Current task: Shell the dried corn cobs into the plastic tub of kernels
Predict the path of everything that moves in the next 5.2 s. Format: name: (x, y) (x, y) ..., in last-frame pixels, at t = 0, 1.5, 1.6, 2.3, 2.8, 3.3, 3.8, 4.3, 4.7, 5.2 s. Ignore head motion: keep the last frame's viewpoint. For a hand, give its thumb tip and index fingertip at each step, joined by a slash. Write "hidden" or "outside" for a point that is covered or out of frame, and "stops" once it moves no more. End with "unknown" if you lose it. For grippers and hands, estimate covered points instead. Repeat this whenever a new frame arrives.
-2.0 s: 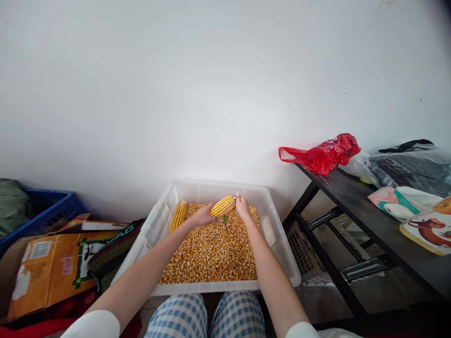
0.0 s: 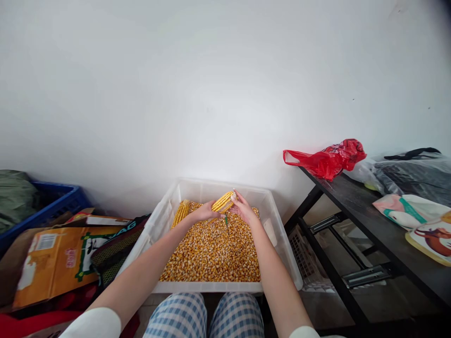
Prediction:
yellow dried corn cob: (223, 202) (225, 202) (224, 203) (223, 200) (220, 210) (210, 198) (221, 206) (224, 210) stops
left hand: (223, 217)/(222, 207) (223, 216)/(224, 209) (223, 218)/(225, 209) (221, 215)/(221, 207) (217, 213)/(218, 204) (210, 189)/(206, 182) (220, 195)/(220, 188) (227, 206)/(229, 194) (231, 212)/(230, 199) (231, 213)/(228, 198)
right hand: (232, 199)/(233, 190) (226, 204)/(236, 190) (225, 205)/(236, 191) (226, 202)/(232, 190) (229, 202)/(225, 204) (217, 202)/(212, 200) (228, 195)/(228, 192) (225, 197)/(230, 193) stops

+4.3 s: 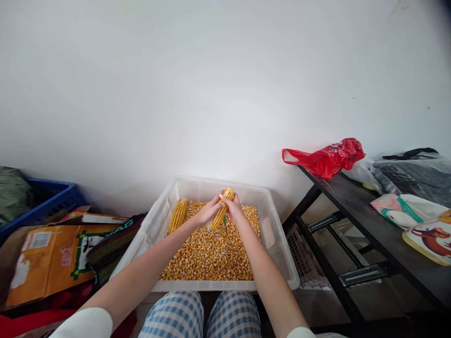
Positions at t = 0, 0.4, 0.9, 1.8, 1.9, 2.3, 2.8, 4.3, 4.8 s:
left hand: (225, 204)/(227, 193) (229, 211)/(228, 198) (229, 212)/(226, 197) (229, 213)/(226, 196) (230, 214)/(227, 197) (229, 216)/(226, 196) (228, 216)/(225, 196) (227, 217)/(231, 200) (232, 222)/(237, 205)
right hand: (223, 196)/(229, 191) (223, 198)/(229, 193) (224, 198)/(226, 193) (225, 196)/(227, 195) (224, 196)/(228, 196) (226, 196)/(229, 195) (227, 195)/(229, 195) (228, 198)/(229, 197) (235, 210)/(235, 202)

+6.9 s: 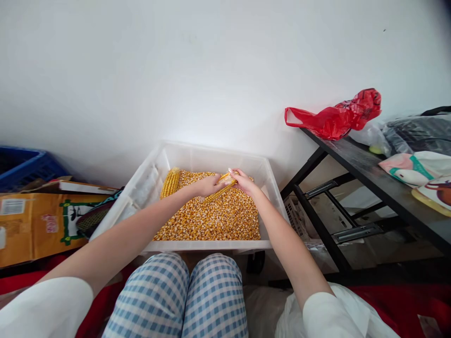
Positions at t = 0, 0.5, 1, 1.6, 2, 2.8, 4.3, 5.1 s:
yellow dried corn cob: (221, 186) (220, 189) (226, 188) (229, 188) (230, 186) (232, 183) (233, 184) (228, 184)
right hand: (230, 171)/(230, 173) (229, 171)/(229, 175) (236, 168)/(236, 175) (244, 168)/(241, 176) (245, 167)/(242, 174) (249, 169)/(244, 173) unknown

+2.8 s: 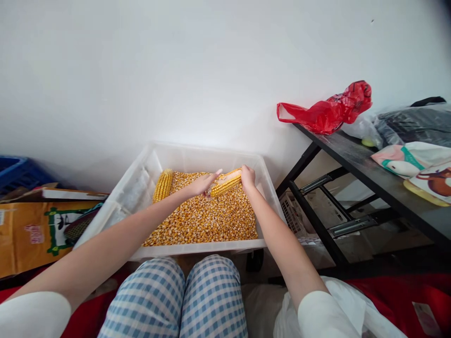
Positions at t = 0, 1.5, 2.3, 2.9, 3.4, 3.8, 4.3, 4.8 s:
yellow dried corn cob: (226, 183) (227, 184) (222, 184) (219, 190) (217, 191) (214, 192) (210, 190) (206, 191)
left hand: (220, 175)/(219, 186) (221, 175)/(219, 183) (226, 183)/(223, 186) (222, 176)/(220, 188) (225, 182)/(223, 187) (217, 172)/(215, 186) (221, 175)/(222, 185) unknown

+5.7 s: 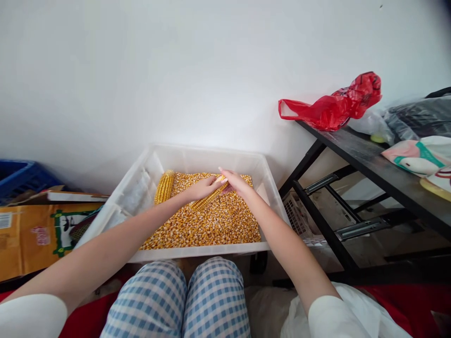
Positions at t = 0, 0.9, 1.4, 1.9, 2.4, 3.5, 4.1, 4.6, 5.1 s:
yellow dried corn cob: (210, 193) (211, 198) (211, 197) (209, 194) (215, 187) (213, 190) (220, 187) (221, 183) (223, 183)
left hand: (225, 182)/(220, 187) (224, 178)/(226, 185) (223, 176)/(230, 191) (219, 173)/(225, 186) (224, 178)/(219, 187) (220, 174)/(223, 184) (224, 182)/(224, 186) (219, 174)/(224, 183) (218, 173)/(223, 180)
right hand: (220, 167)/(218, 177) (221, 172)/(218, 182) (223, 173)/(223, 184) (225, 170)/(224, 181) (231, 164)/(228, 174) (229, 171)/(229, 178) (235, 169)/(234, 176) (237, 167)/(237, 173) (241, 167)/(240, 173)

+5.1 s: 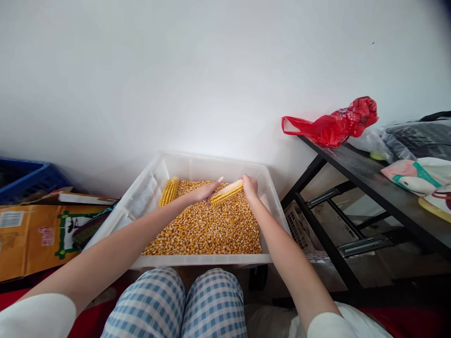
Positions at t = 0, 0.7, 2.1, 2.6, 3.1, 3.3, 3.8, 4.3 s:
yellow dried corn cob: (228, 192) (231, 191) (235, 192) (238, 187) (235, 188) stops
left hand: (224, 182)/(228, 189) (226, 190)/(229, 188) (227, 186)/(230, 189) (228, 187)/(232, 184) (223, 178)/(229, 185) (229, 188)/(230, 184) (226, 182)/(226, 188) (218, 173)/(224, 179)

